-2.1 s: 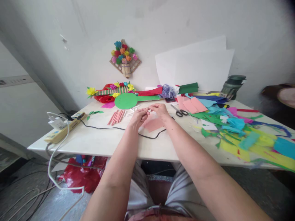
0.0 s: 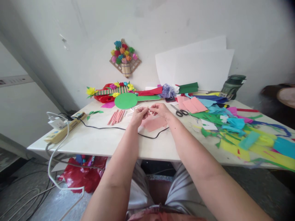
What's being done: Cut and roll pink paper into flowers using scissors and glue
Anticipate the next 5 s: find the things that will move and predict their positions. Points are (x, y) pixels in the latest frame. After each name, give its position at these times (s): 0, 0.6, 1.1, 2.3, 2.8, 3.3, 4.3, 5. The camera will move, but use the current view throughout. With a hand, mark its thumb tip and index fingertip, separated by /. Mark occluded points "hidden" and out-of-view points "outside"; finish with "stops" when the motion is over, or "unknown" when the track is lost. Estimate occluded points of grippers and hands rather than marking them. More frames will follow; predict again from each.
left hand: (149, 108)/(148, 113) (147, 106)/(148, 109) (148, 108)/(148, 111) (149, 110)/(147, 114) (146, 108)/(145, 110) (146, 107)/(147, 111) (138, 104)/(145, 104) (138, 103)/(146, 104)
right hand: (149, 109)/(151, 110) (151, 105)/(152, 107) (149, 107)/(149, 109) (148, 108)/(145, 109) (148, 108)/(145, 108) (146, 111)/(145, 109) (150, 106)/(148, 106) (149, 111)/(148, 112)

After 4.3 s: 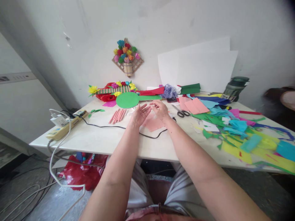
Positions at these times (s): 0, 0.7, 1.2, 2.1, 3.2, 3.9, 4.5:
rolled pink paper tube: (153, 106) (151, 107) (156, 106) (151, 110) (156, 107) (157, 105) (146, 110)
left hand: (139, 104)/(146, 104) (139, 102)/(148, 104) (140, 102)/(148, 104) (147, 106)/(153, 108) (139, 103)/(146, 103) (138, 102)/(147, 102) (134, 102)/(145, 100)
right hand: (151, 105)/(149, 106) (150, 111)/(149, 112) (155, 102)/(155, 105) (152, 106)/(154, 110) (152, 107)/(153, 110) (157, 100)/(156, 106) (145, 112)/(145, 113)

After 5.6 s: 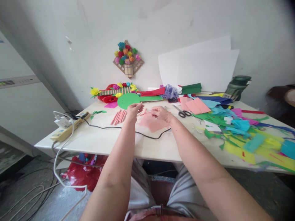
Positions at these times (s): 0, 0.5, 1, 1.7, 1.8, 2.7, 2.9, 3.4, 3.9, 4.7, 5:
rolled pink paper tube: (140, 108) (126, 112) (119, 115) (121, 114) (121, 114) hidden hidden hidden hidden hidden hidden
pink paper square: (151, 123) (151, 123) (151, 123) (151, 123) (151, 123) (151, 123) (151, 123) (149, 122) (149, 115) (149, 122) (150, 121)
thin white stick: hidden hidden hidden hidden hidden (150, 110) (151, 113) (159, 127) stops
left hand: (143, 102)/(141, 105) (133, 110)/(133, 111) (129, 114)/(130, 112) (130, 117)/(132, 116) (131, 116)/(132, 114) (146, 114)/(145, 110) (148, 114)/(147, 112) (144, 117)/(141, 118) (144, 109)/(142, 111) (145, 110)/(143, 113) (146, 110)/(145, 114)
right hand: (149, 112)/(153, 117) (148, 113)/(146, 113) (152, 110)/(150, 112) (152, 111)/(151, 113) (152, 111)/(151, 113) (150, 110)/(148, 108) (148, 112)/(145, 110) (149, 115)/(153, 117) (153, 106)/(154, 103) (149, 114)/(154, 115) (149, 112)/(154, 114)

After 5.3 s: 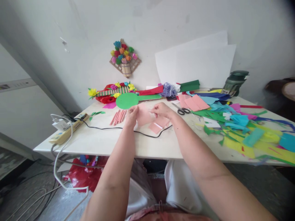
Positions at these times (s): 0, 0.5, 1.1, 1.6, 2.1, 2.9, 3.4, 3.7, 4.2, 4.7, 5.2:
pink paper square: (145, 115) (142, 114) (144, 116) (147, 121) stops
thin white stick: (158, 125) (157, 125) (150, 112) (148, 110) stops
left hand: (139, 106)/(139, 109) (136, 105)/(137, 107) (140, 108)/(139, 110) (146, 112)/(147, 113) (146, 112)/(147, 112) (144, 109)/(145, 112) (144, 109)/(144, 112) (144, 110)/(145, 109) stops
right hand: (149, 112)/(155, 115) (160, 128)/(159, 127) (151, 113)/(152, 113) (148, 109)/(148, 109) (148, 111)/(147, 111) (150, 102)/(151, 107) (148, 108)/(150, 109) (148, 108)/(150, 110) (148, 110)/(149, 108) (149, 110)/(148, 109) (149, 109)/(147, 105)

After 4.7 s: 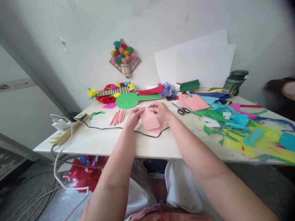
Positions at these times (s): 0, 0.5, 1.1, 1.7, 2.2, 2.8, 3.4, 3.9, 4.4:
left hand: (144, 110)/(144, 109) (144, 110)/(145, 109) (144, 110)/(145, 108) (144, 110)/(144, 108) (144, 110)/(144, 108) (144, 110)/(144, 108) (144, 111)/(144, 108) (139, 105)/(143, 108) (144, 110)/(145, 108)

